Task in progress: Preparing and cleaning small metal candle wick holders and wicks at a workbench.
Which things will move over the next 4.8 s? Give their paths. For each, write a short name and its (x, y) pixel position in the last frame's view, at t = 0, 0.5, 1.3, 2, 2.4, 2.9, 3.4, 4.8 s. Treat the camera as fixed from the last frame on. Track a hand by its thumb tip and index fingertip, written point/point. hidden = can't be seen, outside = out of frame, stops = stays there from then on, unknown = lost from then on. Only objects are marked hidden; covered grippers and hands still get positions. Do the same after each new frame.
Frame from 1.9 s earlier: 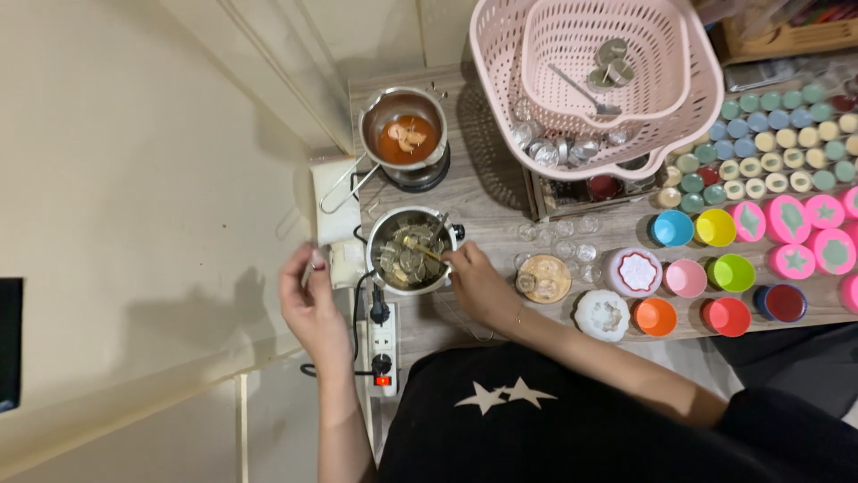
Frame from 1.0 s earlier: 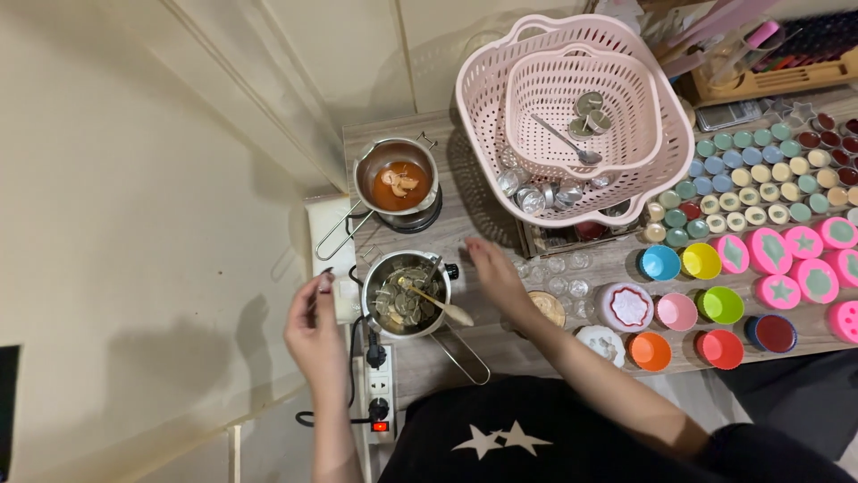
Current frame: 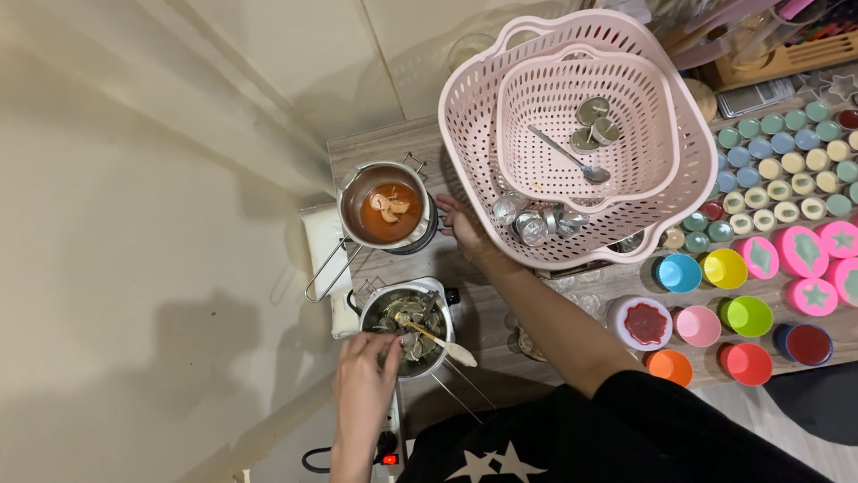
aluminium tealight cup: (606, 130) (606, 130) (606, 130) (606, 130) (606, 130) hidden hidden (427, 329)
left hand: (397, 346)/(393, 340) (401, 352)/(396, 344) (328, 297)/(292, 273) (313, 240)/(286, 244) (300, 261)/(275, 255) (299, 357)/(268, 344) (329, 329)/(302, 304) (402, 354)/(413, 310)
right hand: (447, 221)/(439, 195) (452, 223)/(444, 193) (510, 305)/(500, 291) (504, 338)/(498, 312) (614, 204)/(633, 167) (599, 138)/(586, 139) (598, 140)/(588, 136) (421, 362)/(429, 365)

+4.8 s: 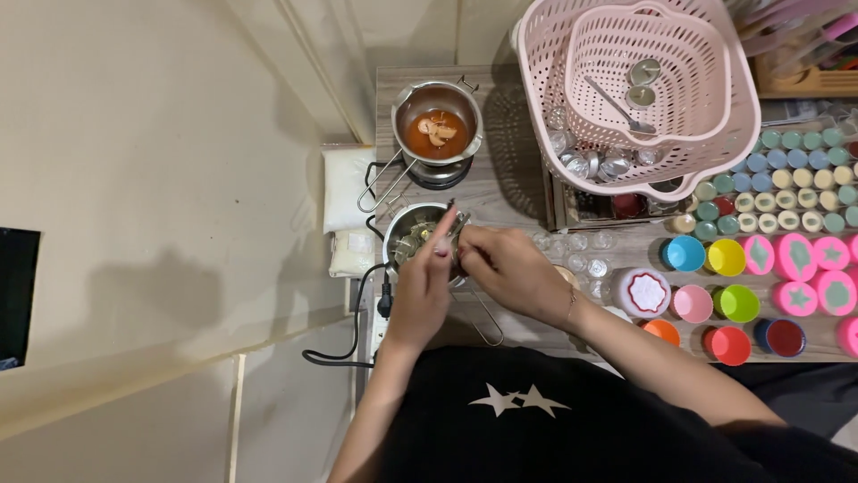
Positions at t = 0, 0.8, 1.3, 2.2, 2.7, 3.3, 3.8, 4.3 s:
left hand: (445, 242)/(454, 213) (450, 269)/(447, 226) (436, 266)/(445, 230) (457, 264)/(458, 233) (457, 265)/(455, 231) stops
right hand: (463, 251)/(466, 258) (464, 254)/(478, 256) (475, 248)/(489, 253) (470, 257)/(485, 261) (474, 248)/(487, 252) (468, 255)/(484, 259) stops

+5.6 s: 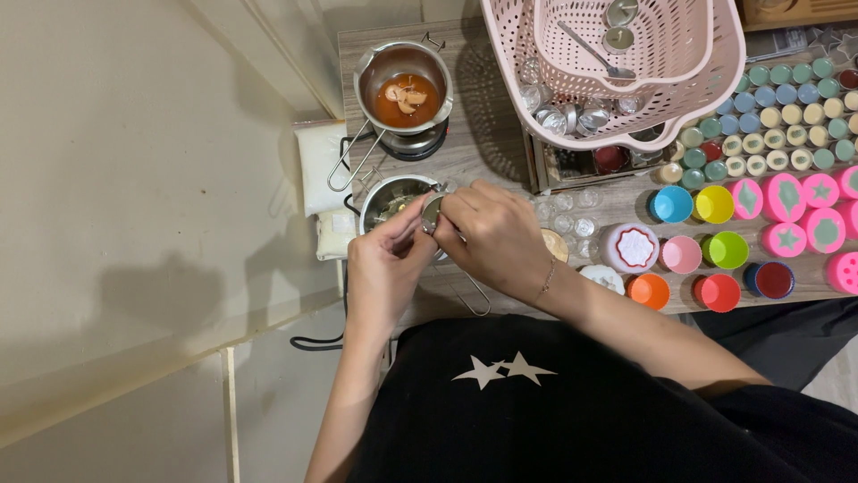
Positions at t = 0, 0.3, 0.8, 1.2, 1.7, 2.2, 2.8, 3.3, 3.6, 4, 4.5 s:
aluminium tealight cup: (432, 213) (431, 208) (426, 209) (435, 218) (435, 215) (368, 212) (431, 185) (569, 89) stops
aluminium tealight cup: (621, 12) (621, 12) (621, 12) (621, 12) (621, 12) (621, 12) (621, 12) (621, 12) (626, 25) (619, 4) (494, 208)
left hand: (428, 232)/(425, 192) (420, 241)/(419, 195) (419, 216)/(420, 177) (424, 218)/(424, 176) (422, 215)/(432, 173) (336, 212)/(355, 171) (410, 190)/(419, 149) (579, 135)/(562, 72) (499, 182)/(478, 143) (478, 204)/(460, 176) (499, 214)/(485, 176)
right hand: (443, 218)/(455, 220) (443, 217)/(456, 219) (438, 220)/(447, 228) (446, 214)/(458, 239) (450, 213)/(460, 238) (427, 202)/(428, 210) (460, 260)/(447, 235) (702, 82)/(708, 54) (636, 48)/(631, 42) (639, 6)/(636, 7) (512, 213)/(515, 210)

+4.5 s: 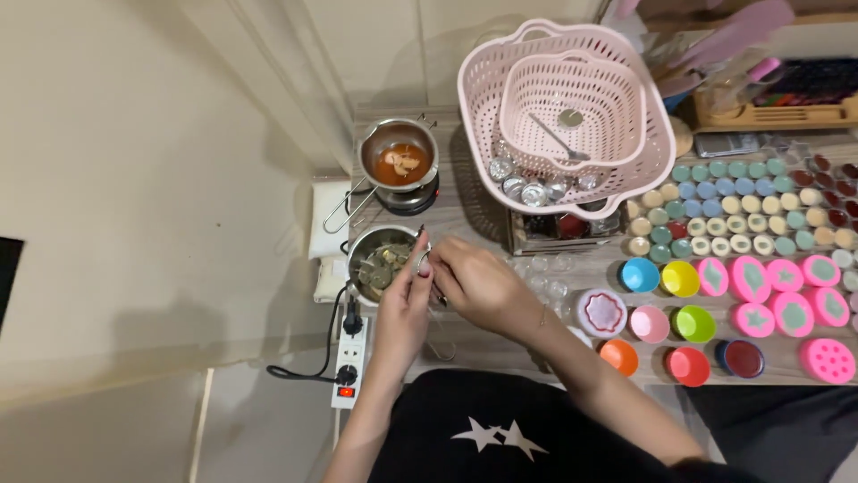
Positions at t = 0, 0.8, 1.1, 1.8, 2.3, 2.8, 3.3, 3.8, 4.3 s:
aluminium tealight cup: (426, 260) (389, 255) (390, 252) (386, 263) (377, 268) (383, 269) (376, 264) (381, 272) (380, 282)
left hand: (426, 265)/(425, 233) (377, 253)/(406, 245) (376, 249)/(408, 243) (367, 263)/(389, 246) (357, 262)/(394, 241) (358, 268)/(395, 238) (342, 263)/(384, 243) (373, 279)/(388, 258) (370, 290)/(380, 261)
right hand: (433, 265)/(439, 263) (387, 261)/(394, 268) (389, 260)/(398, 267) (389, 268)/(400, 280) (381, 278)/(406, 285) (391, 273)/(403, 290) (386, 275)/(390, 275) (385, 290)/(402, 290) (384, 291)/(398, 296)

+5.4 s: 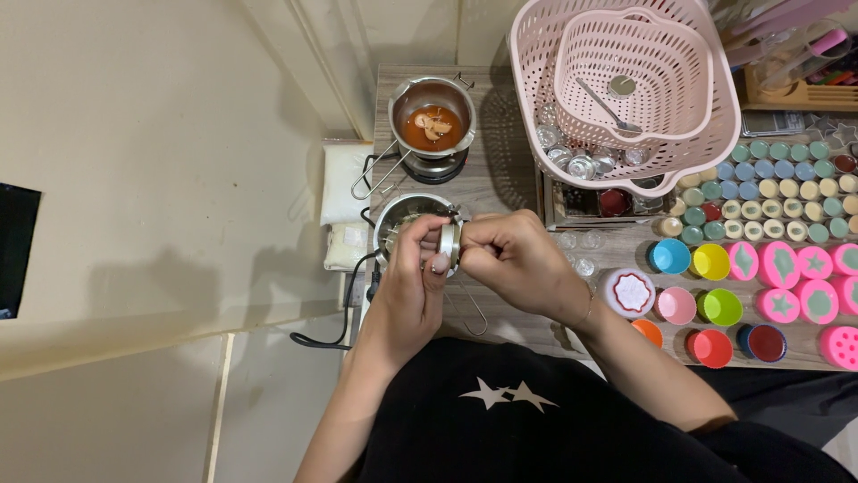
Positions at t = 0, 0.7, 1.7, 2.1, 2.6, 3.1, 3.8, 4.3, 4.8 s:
aluminium tealight cup: (449, 246) (343, 241) (551, 168) (593, 163) stops
green tealight candle: (621, 86) (621, 86) (621, 86) (621, 86) (623, 82) (471, 199) (442, 215) (435, 219) (430, 213)
left hand: (448, 254)/(442, 219) (312, 240)/(355, 214) (473, 183)/(512, 197) (457, 197)/(473, 209) (419, 191)/(443, 197) (477, 209)/(463, 170) (448, 212)/(449, 214) (414, 207)/(445, 208) (434, 206)/(437, 207)
right hand: (464, 254)/(451, 255) (436, 228)/(440, 233) (542, 188)/(565, 149) (631, 98)/(637, 83) (639, 79)/(642, 80) (481, 210)/(482, 209) (449, 227)/(449, 234) (453, 217)/(448, 238) (445, 223)/(452, 218)

